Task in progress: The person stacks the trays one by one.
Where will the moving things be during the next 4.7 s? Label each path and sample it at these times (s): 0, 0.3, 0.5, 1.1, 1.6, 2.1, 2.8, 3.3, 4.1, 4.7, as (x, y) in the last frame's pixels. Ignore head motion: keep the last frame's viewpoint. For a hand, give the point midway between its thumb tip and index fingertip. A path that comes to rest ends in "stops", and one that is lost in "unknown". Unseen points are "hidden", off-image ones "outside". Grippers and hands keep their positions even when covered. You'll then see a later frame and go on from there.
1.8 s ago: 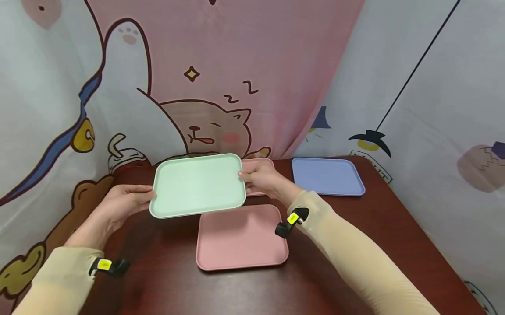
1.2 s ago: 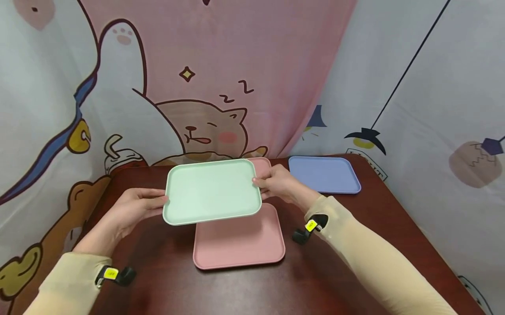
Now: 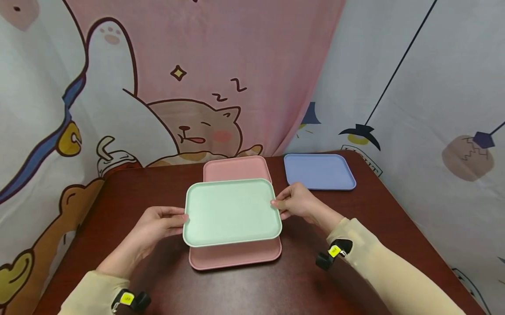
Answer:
light green tray: (232, 212) (233, 217) (235, 220) (235, 230) stops
left hand: (193, 215) (195, 221) (196, 226) (198, 234) (199, 236) (198, 236) (197, 237) (195, 235) (189, 225) (190, 221)
right hand: (277, 205) (278, 210) (279, 213) (279, 224) (280, 225) (279, 225) (278, 225) (278, 223) (280, 210) (282, 206)

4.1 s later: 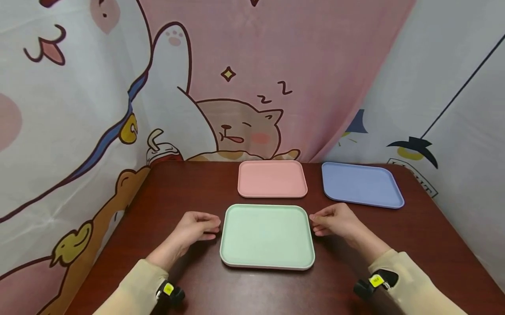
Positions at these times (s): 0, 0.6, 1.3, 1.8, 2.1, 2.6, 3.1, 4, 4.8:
left hand: (224, 222) (224, 218) (225, 211) (228, 199) (230, 193) (233, 186) (236, 183) (242, 186) (240, 185)
right hand: (317, 219) (318, 215) (322, 210) (322, 197) (322, 190) (320, 187) (317, 185) (311, 187) (312, 187)

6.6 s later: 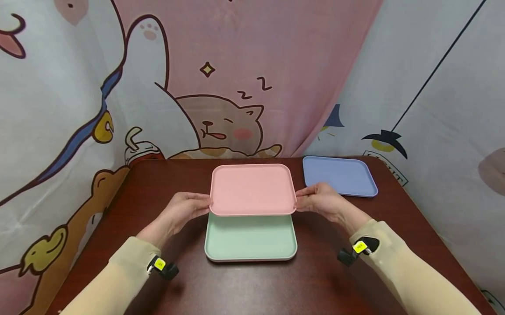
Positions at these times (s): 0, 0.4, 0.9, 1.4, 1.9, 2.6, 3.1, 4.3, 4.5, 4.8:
pink tray: (252, 189) (253, 194) (253, 201) (252, 207) (252, 212) (252, 220) (251, 224) stops
left hand: (217, 200) (216, 205) (215, 213) (214, 219) (214, 225) (215, 232) (214, 236) stops
right hand: (300, 201) (301, 206) (301, 213) (302, 220) (301, 226) (301, 235) (300, 238) stops

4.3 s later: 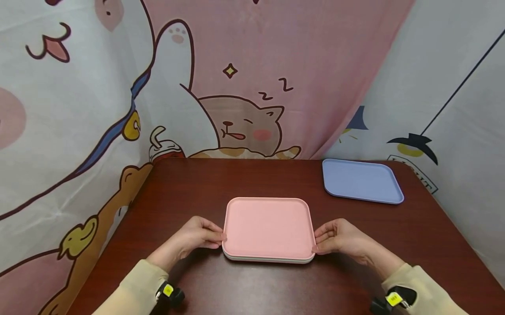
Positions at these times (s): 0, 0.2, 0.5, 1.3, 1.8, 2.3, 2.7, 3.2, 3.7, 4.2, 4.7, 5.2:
left hand: (231, 238) (231, 238) (231, 238) (229, 233) (230, 228) (228, 224) (227, 216) (233, 204) (244, 193) (254, 188) (267, 184) (278, 180)
right hand: (319, 244) (319, 244) (319, 245) (321, 240) (324, 237) (325, 236) (330, 229) (344, 217) (362, 206) (377, 201) (390, 197) (403, 196)

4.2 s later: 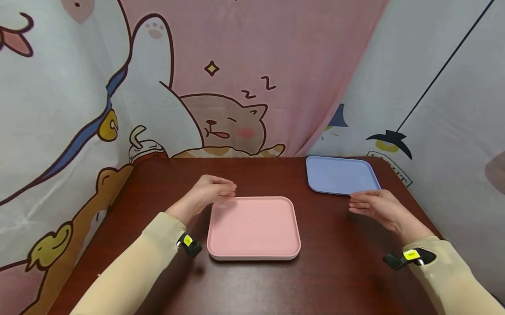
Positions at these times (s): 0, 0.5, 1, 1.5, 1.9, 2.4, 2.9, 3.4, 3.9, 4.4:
left hand: (239, 188) (252, 183) (263, 178) (276, 178) (289, 178) (298, 181) (306, 184) (313, 185) (314, 187) (318, 182)
right hand: (357, 196) (369, 192) (381, 191) (387, 192) (388, 192) (392, 193) stops

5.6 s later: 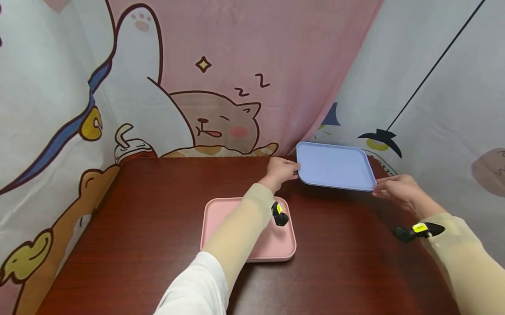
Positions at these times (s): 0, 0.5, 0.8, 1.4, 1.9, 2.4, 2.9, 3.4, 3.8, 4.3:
blue tray: (335, 166) (324, 165) (316, 168) (303, 173) (292, 182) (277, 191) (263, 201) (257, 211) (252, 217) (250, 222)
left hand: (306, 166) (293, 165) (283, 168) (266, 175) (254, 185) (237, 195) (222, 208) (216, 219) (213, 226) (211, 230)
right hand: (382, 185) (370, 184) (362, 184) (348, 182) (338, 187) (326, 196) (314, 205) (306, 214) (302, 219) (298, 225)

